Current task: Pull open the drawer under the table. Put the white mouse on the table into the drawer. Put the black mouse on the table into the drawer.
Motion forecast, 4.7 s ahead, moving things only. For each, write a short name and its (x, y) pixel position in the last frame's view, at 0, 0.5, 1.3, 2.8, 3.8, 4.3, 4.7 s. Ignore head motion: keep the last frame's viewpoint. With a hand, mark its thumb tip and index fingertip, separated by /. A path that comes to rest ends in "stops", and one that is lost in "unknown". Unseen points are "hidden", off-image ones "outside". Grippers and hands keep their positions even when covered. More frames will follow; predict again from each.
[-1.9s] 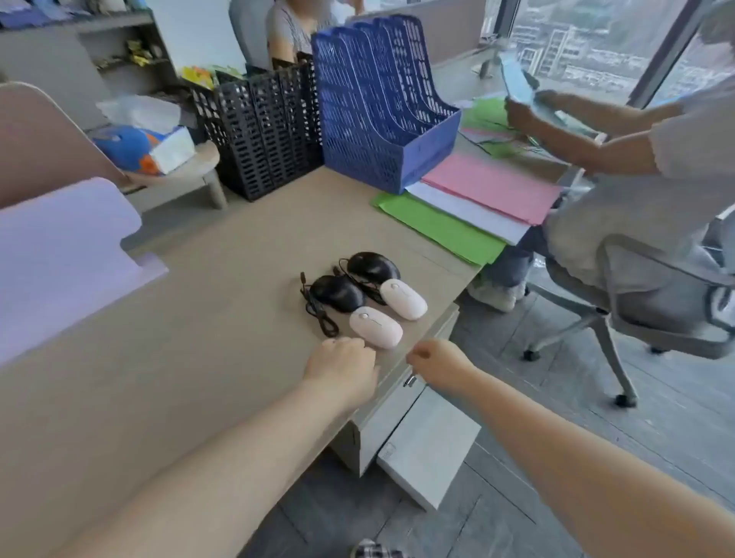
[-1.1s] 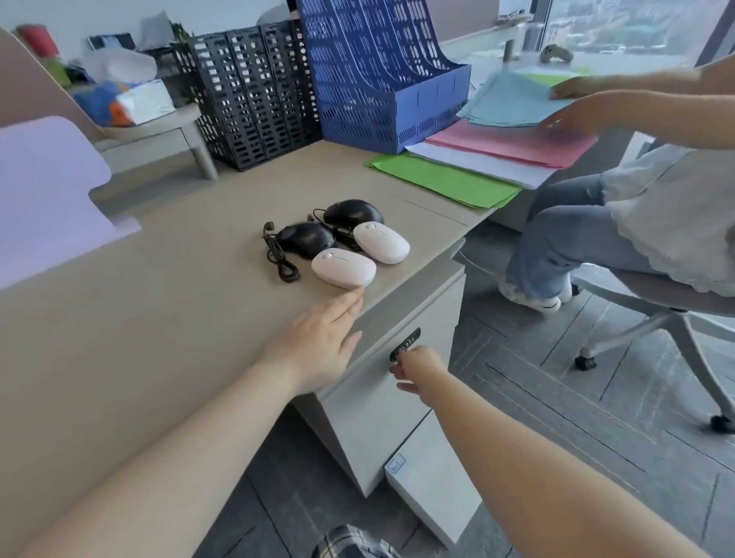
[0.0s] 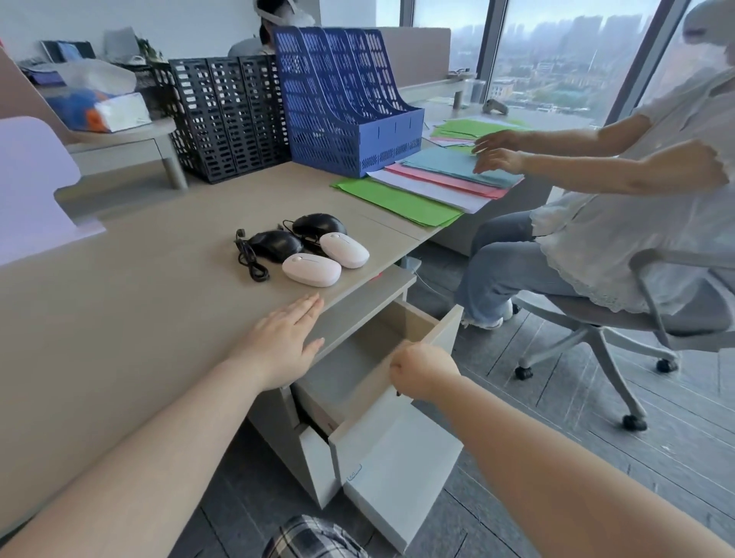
light wooden drawer: (379, 380) (413, 417) (427, 424) stops
white wireless mouse: (311, 269) (311, 269) (311, 269) (384, 337) (377, 370) (375, 384) (375, 384)
white wireless mouse: (343, 250) (343, 250) (343, 250) (418, 322) (395, 361) stops
left hand: (322, 333)/(320, 290) (316, 339)/(313, 298) (317, 328)/(314, 307) (402, 353)/(364, 301) (399, 404)/(373, 350) (346, 259)/(334, 236) (306, 254)/(262, 226)
right hand: (401, 365)/(404, 385) (457, 402)/(470, 414) (435, 385)/(440, 390) (411, 329)/(424, 309) (396, 356)/(404, 342) (359, 252)/(369, 238) (317, 230)/(336, 203)

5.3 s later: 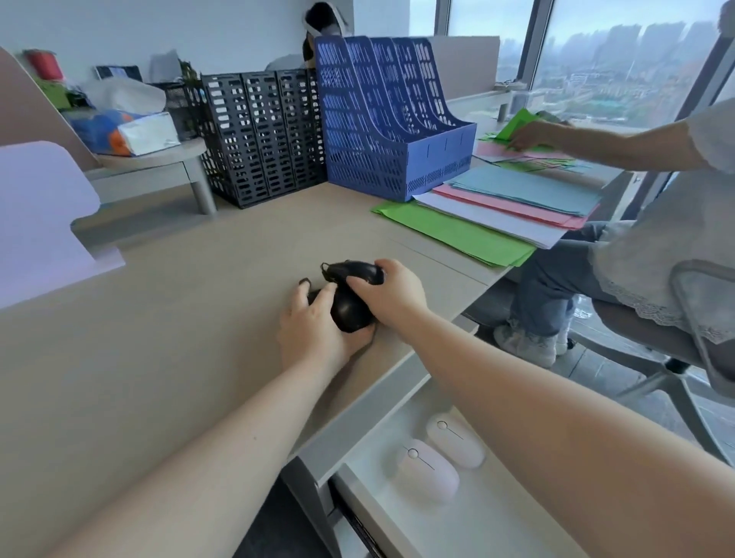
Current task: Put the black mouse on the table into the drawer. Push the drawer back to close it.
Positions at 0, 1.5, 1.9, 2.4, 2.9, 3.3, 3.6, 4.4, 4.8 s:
light wooden drawer: (477, 500) (477, 500) (477, 500) (477, 500) (477, 500) (477, 500) (477, 500) (472, 504) (438, 451)
black wired mouse: (347, 308) (513, 540) outside outside outside outside outside stops
black wired mouse: (356, 274) (525, 492) (519, 495) (516, 503) (513, 496) (512, 493) (537, 510) stops
left hand: (371, 322)/(338, 285) (521, 543)/(505, 522) outside/(505, 524) (502, 556)/(497, 527) outside/(490, 537) outside/(488, 531) (508, 512)/(481, 477) (411, 375)/(374, 340) (386, 349)/(367, 322)
right hand: (352, 277)/(371, 267) (522, 501)/(528, 465) (518, 509)/(524, 459) (519, 527)/(522, 480) (539, 525)/(524, 481) (516, 524)/(518, 459) (570, 486)/(564, 473) (602, 477)/(637, 462) (510, 451)/(500, 467)

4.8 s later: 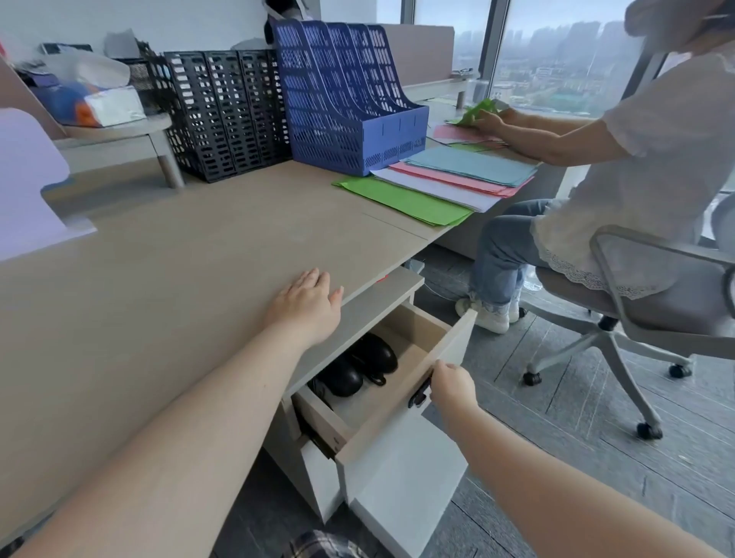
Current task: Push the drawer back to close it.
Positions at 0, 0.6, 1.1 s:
light wooden drawer: (388, 380) (355, 361) (355, 360)
right hand: (441, 368)/(432, 378) (376, 357)/(374, 333) (375, 355)/(377, 332)

